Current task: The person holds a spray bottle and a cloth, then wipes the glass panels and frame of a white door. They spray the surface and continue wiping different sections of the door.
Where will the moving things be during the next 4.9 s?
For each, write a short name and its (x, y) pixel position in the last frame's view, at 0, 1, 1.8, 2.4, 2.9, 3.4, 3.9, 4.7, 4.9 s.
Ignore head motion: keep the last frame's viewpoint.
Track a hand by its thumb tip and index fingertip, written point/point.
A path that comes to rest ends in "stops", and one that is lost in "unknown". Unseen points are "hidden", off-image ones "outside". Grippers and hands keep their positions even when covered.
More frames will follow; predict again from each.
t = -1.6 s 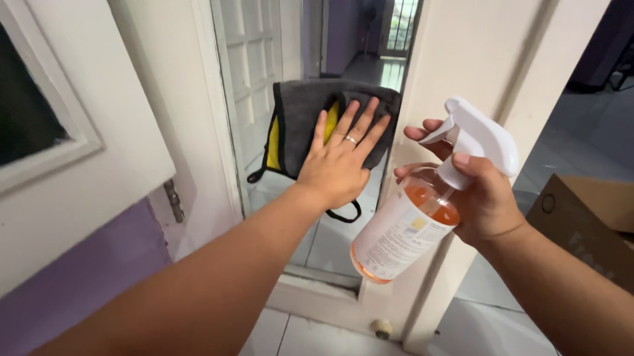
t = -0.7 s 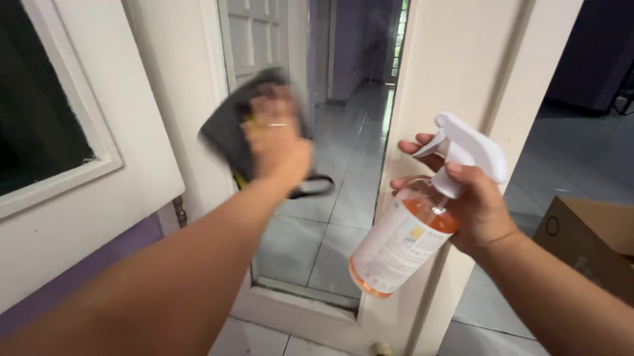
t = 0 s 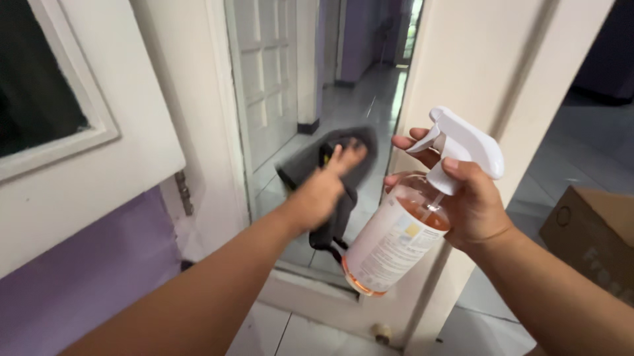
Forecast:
spray bottle with orange liquid: (412, 218) (378, 245) (402, 251) (412, 248) (413, 245) (417, 246) (420, 248) (416, 250) (414, 255)
dark gray and yellow cloth: (327, 183) (327, 225) (344, 134) (268, 111) (267, 95) (330, 109) (350, 116) (345, 116) (358, 88)
left hand: (346, 188)/(362, 148) (334, 198)/(330, 185) (359, 171)/(341, 118) (303, 122)/(258, 94) (303, 101)/(255, 76) (343, 149)/(340, 89) (353, 155)/(370, 98) (351, 154)/(362, 95) (369, 135)/(385, 78)
right hand: (443, 164)/(417, 137) (388, 187)/(361, 161) (416, 203)/(383, 181) (427, 198)/(394, 175) (433, 194)/(397, 170) (435, 195)/(398, 169) (444, 198)/(407, 171) (434, 202)/(403, 178) (431, 206)/(398, 180)

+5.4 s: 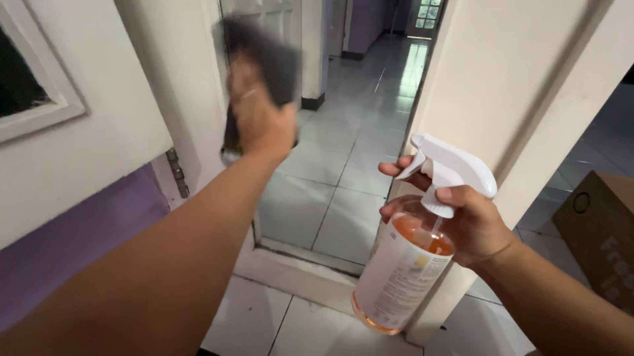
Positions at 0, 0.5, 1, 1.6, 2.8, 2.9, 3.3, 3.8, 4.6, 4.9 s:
spray bottle with orange liquid: (417, 243) (408, 246) (411, 240) (397, 251) (358, 285) (373, 296) (421, 313) (424, 324) (468, 306) (471, 295)
dark gray and yellow cloth: (260, 79) (359, 58) (329, 182) (316, 256) (289, 185) (286, 172) (273, 138) (301, 234) (370, 163) (345, 175)
left hand: (286, 105)/(244, 53) (364, 102)/(380, 36) (327, 206)/(357, 170) (315, 278)/(344, 253) (325, 181)/(326, 182) (327, 166)/(330, 167) (306, 146)/(299, 148) (304, 216)/(307, 215) (377, 142)/(387, 142) (343, 156)/(355, 153)
right hand: (437, 193)/(403, 163) (426, 198)/(392, 169) (434, 191)/(404, 156) (422, 208)/(401, 174) (373, 237)/(333, 193) (395, 241)/(347, 186) (460, 246)/(397, 175) (451, 262)/(386, 184) (526, 237)/(441, 151) (516, 235)/(437, 160)

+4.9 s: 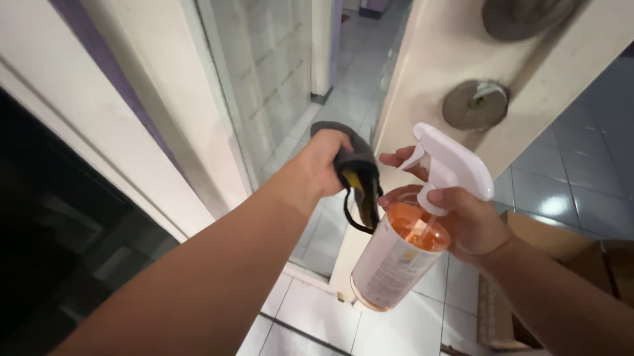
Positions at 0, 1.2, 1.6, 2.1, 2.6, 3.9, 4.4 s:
spray bottle with orange liquid: (411, 230) (423, 250) (441, 278) outside outside outside (335, 274)
dark gray and yellow cloth: (352, 160) (338, 115) (294, 158) (81, 305) outside outside outside
left hand: (351, 146)/(360, 144) (338, 119)/(353, 114) (296, 177)/(308, 149) (153, 330)/(182, 293) outside outside outside
right hand: (432, 199)/(403, 156) (449, 186)/(395, 145) (480, 197)/(384, 158) outside unknown

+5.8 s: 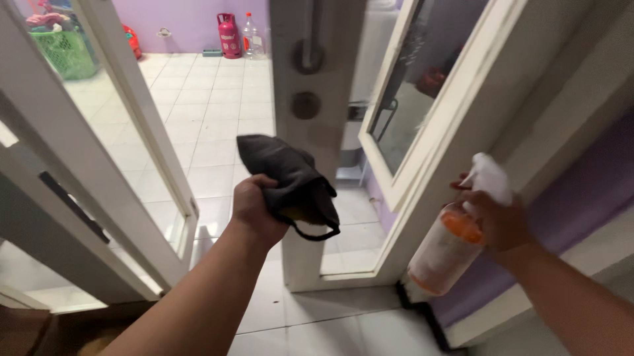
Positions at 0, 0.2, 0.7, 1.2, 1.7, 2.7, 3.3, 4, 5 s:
spray bottle with orange liquid: (456, 235) (484, 249) (494, 262) (513, 276) (521, 285) (480, 187) (373, 148) (389, 135) (377, 83)
dark gray and yellow cloth: (292, 183) (329, 202) (352, 229) (364, 232) (376, 234) (516, 185) (483, 118) (439, 111) (436, 79)
white door with glass panel and metal handle: (367, 133) (367, 133) (367, 133) (367, 133) (367, 133) (367, 133) (367, 133) (367, 133) (396, 90)
left hand: (275, 178)/(296, 166) (313, 196)/(327, 182) (341, 228)/(346, 212) (352, 227)/(356, 213) (368, 225)/(372, 217) (497, 188)/(482, 171) (377, 153)/(383, 147) (398, 143)/(392, 129) (388, 100)/(377, 72)
right hand: (469, 197)/(465, 181) (478, 212)/(474, 196) (474, 246)/(454, 221) (490, 251)/(477, 236) (493, 265)/(478, 247) (519, 141)/(476, 144) (476, 119)/(493, 118) (435, 118)/(436, 103) (433, 91)/(421, 77)

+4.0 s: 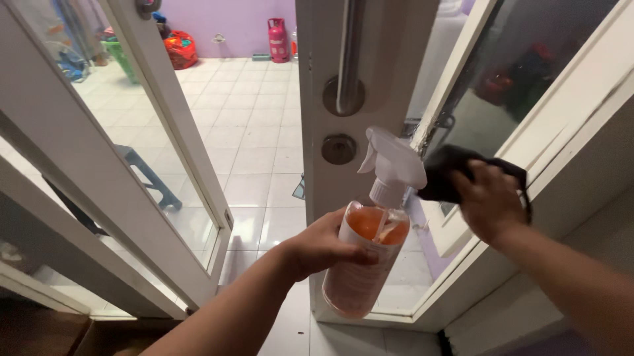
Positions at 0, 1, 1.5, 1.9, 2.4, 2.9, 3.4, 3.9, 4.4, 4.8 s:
spray bottle with orange liquid: (371, 234) (357, 158) (364, 137) (369, 144) (367, 151) (370, 156) (378, 156) (378, 155) (372, 161) (376, 161)
dark gray and yellow cloth: (468, 176) (457, 142) (460, 166) (453, 160) (453, 162) (448, 160) (466, 155) (496, 98) (496, 94) (459, 75)
white door with glass panel and metal handle: (406, 168) (422, 146) (423, 139) (422, 137) (422, 132) (421, 134) (421, 141) (419, 138) (415, 132) (423, 136)
left hand: (373, 259)/(382, 218) (368, 187)/(363, 138) (379, 168)/(365, 121) (383, 179)/(367, 132) (383, 189)/(366, 127) (381, 195)/(375, 138) (387, 196)/(377, 135) (383, 200)/(376, 136) (384, 203)/(372, 142) (387, 204)/(372, 138)
right hand: (462, 185)/(465, 165) (453, 158)/(435, 139) (451, 169)/(429, 160) (446, 170)/(424, 158) (456, 167)/(428, 158) (435, 161)/(409, 152) (465, 168)/(442, 156) (487, 128)/(486, 90) (499, 128)/(490, 85) (454, 110)/(442, 72)

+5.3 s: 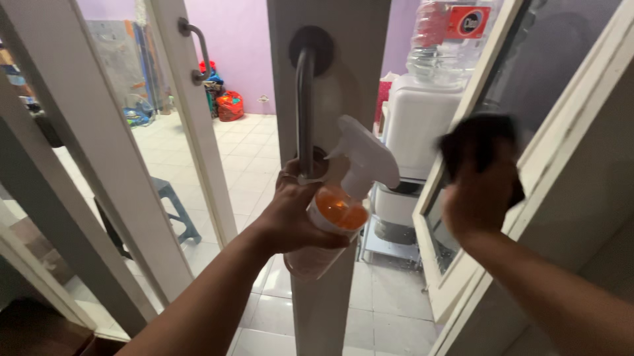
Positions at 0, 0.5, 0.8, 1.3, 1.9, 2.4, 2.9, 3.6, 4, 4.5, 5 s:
dark gray and yellow cloth: (481, 156) (439, 276) (472, 219) (450, 217) (442, 204) (428, 205) (469, 235) (468, 222) (474, 193) (481, 180) (474, 218)
white door with glass panel and metal handle: (381, 193) (378, 208) (382, 225) (376, 229) (372, 226) (372, 223) (374, 227) (376, 218) (380, 211) (378, 206) (381, 216)
left hand: (344, 247)/(339, 187) (337, 245)/(331, 174) (339, 241)/(328, 176) (338, 245)/(325, 183) (336, 249)/(330, 196) (342, 248)/(332, 195) (341, 248)/(334, 191) (340, 244)/(336, 185) (341, 239)/(336, 188) (336, 234)/(331, 182) (342, 240)/(338, 192)
right hand: (454, 182)/(448, 147) (448, 272)/(427, 258) (497, 221)/(499, 203) (462, 232)/(461, 205) (421, 241)/(418, 222) (410, 239)/(397, 214) (471, 257)/(448, 230) (483, 241)/(445, 219) (481, 217)/(451, 191) (498, 193)/(455, 179) (478, 247)/(453, 216)

